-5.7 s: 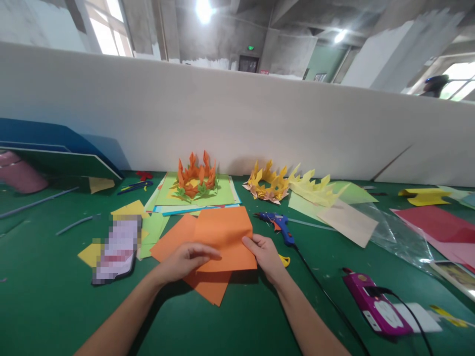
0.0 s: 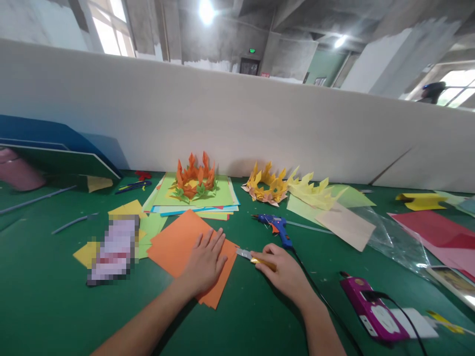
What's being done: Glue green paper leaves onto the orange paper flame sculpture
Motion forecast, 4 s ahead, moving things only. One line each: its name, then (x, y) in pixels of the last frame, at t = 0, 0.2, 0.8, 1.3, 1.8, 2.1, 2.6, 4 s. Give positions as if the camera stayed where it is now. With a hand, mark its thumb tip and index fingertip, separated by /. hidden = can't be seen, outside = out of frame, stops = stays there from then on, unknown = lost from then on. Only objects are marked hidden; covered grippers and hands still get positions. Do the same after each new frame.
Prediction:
yellow utility knife: (258, 259) (256, 259) (252, 255) (251, 261) (249, 262) (251, 261) (253, 260) (247, 259)
left hand: (226, 254)/(226, 237) (225, 253)/(223, 235) (225, 253)/(222, 234) (213, 241)/(210, 233) (213, 240)/(205, 226) (213, 240)/(205, 226) (234, 268)/(217, 253) (213, 246)/(212, 234)
right hand: (257, 262)/(248, 254) (258, 261)/(249, 253) (254, 256)/(245, 250) (254, 262)/(244, 256) (251, 264)/(241, 258) (253, 261)/(244, 256) (253, 261)/(244, 256) (247, 261)/(238, 254)

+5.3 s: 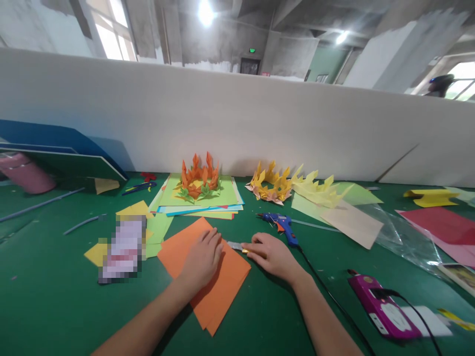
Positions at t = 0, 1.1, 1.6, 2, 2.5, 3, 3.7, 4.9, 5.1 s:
folded orange paper sheet: (204, 267) (205, 269) (206, 268) (206, 268) (205, 268) (206, 268) (212, 270) (227, 266) (227, 266)
orange paper sheet: (206, 274) (207, 276) (207, 276) (207, 276) (207, 276) (207, 276) (209, 277) (216, 278) (216, 278)
yellow utility knife: (249, 251) (237, 248) (230, 235) (226, 230) (234, 222) (255, 229) (266, 231) stops
left hand: (219, 244)/(220, 235) (218, 243)/(212, 226) (218, 244)/(211, 224) (218, 243)/(210, 225) (218, 243)/(212, 226) (215, 240)/(214, 227) (211, 250)/(195, 224) (209, 247)/(199, 224) (208, 244)/(201, 225)
right hand: (246, 251)/(240, 246) (237, 246)/(232, 240) (229, 236)/(225, 230) (226, 232)/(221, 226) (237, 225)/(235, 220) (253, 230)/(254, 232) (240, 254)/(230, 234) (236, 265)/(234, 236) (238, 261)/(234, 231)

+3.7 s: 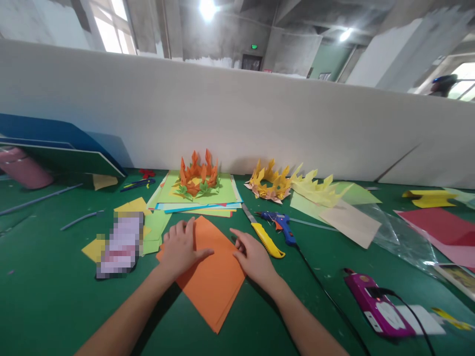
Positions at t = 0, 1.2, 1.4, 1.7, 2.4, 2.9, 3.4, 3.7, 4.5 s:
folded orange paper sheet: (209, 267) (224, 264) (225, 264) (221, 249) (220, 245) (221, 252) (230, 235) (221, 235) (230, 243)
orange paper sheet: (206, 274) (213, 275) (213, 275) (212, 262) (210, 261) (213, 265) stops
left hand: (209, 247)/(193, 221) (207, 244)/(198, 222) (206, 242)/(199, 222) (201, 228)/(198, 221) (198, 235)/(194, 231) (193, 233)/(182, 237) (205, 223)/(191, 213) (213, 231)/(206, 225) (228, 243)/(223, 243)
right hand: (237, 252)/(228, 232) (234, 263)/(232, 234) (236, 258)/(232, 229) (250, 241)/(244, 218) (249, 242)/(259, 208) (249, 246)/(251, 214) (261, 223)/(268, 210) (265, 218)/(256, 212) (234, 249)/(231, 228)

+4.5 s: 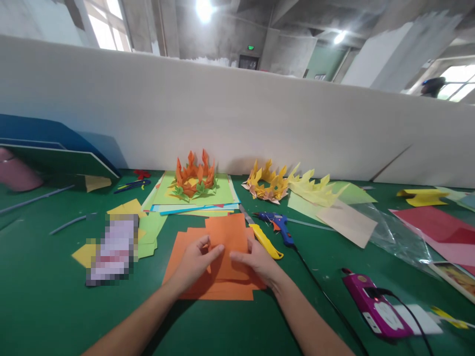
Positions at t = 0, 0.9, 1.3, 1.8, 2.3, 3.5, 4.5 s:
left hand: (225, 246)/(220, 245) (217, 239)/(207, 231) (217, 239)/(211, 239) (216, 239)/(219, 238) (214, 236)/(214, 232) (206, 243)/(210, 239) (206, 244)/(209, 240)
right hand: (232, 252)/(229, 230) (229, 254)/(232, 230) (229, 255)/(232, 231) (229, 253)/(233, 230) (232, 243)/(239, 232) (236, 251)/(231, 245) (240, 271)/(233, 235)

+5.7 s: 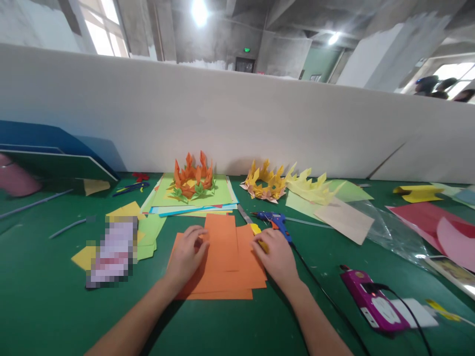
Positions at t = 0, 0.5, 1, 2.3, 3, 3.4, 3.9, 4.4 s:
folded orange paper sheet: (220, 241) (212, 235) (205, 225) (204, 223) (203, 241) stops
yellow utility knife: (257, 231) (259, 231) (263, 246) (262, 245) (256, 256) (253, 258) stops
left hand: (204, 241)/(208, 236) (200, 236)/(199, 231) (197, 226)/(188, 221) (197, 225)/(188, 221) (200, 237)/(199, 242) (224, 248)/(230, 237) (224, 250)/(232, 239) (223, 244)/(229, 235)
right hand: (251, 244)/(251, 246) (263, 238)/(260, 225) (269, 252)/(260, 240) (268, 251)/(258, 239) (259, 264)/(248, 253) (256, 264)/(244, 254) stops

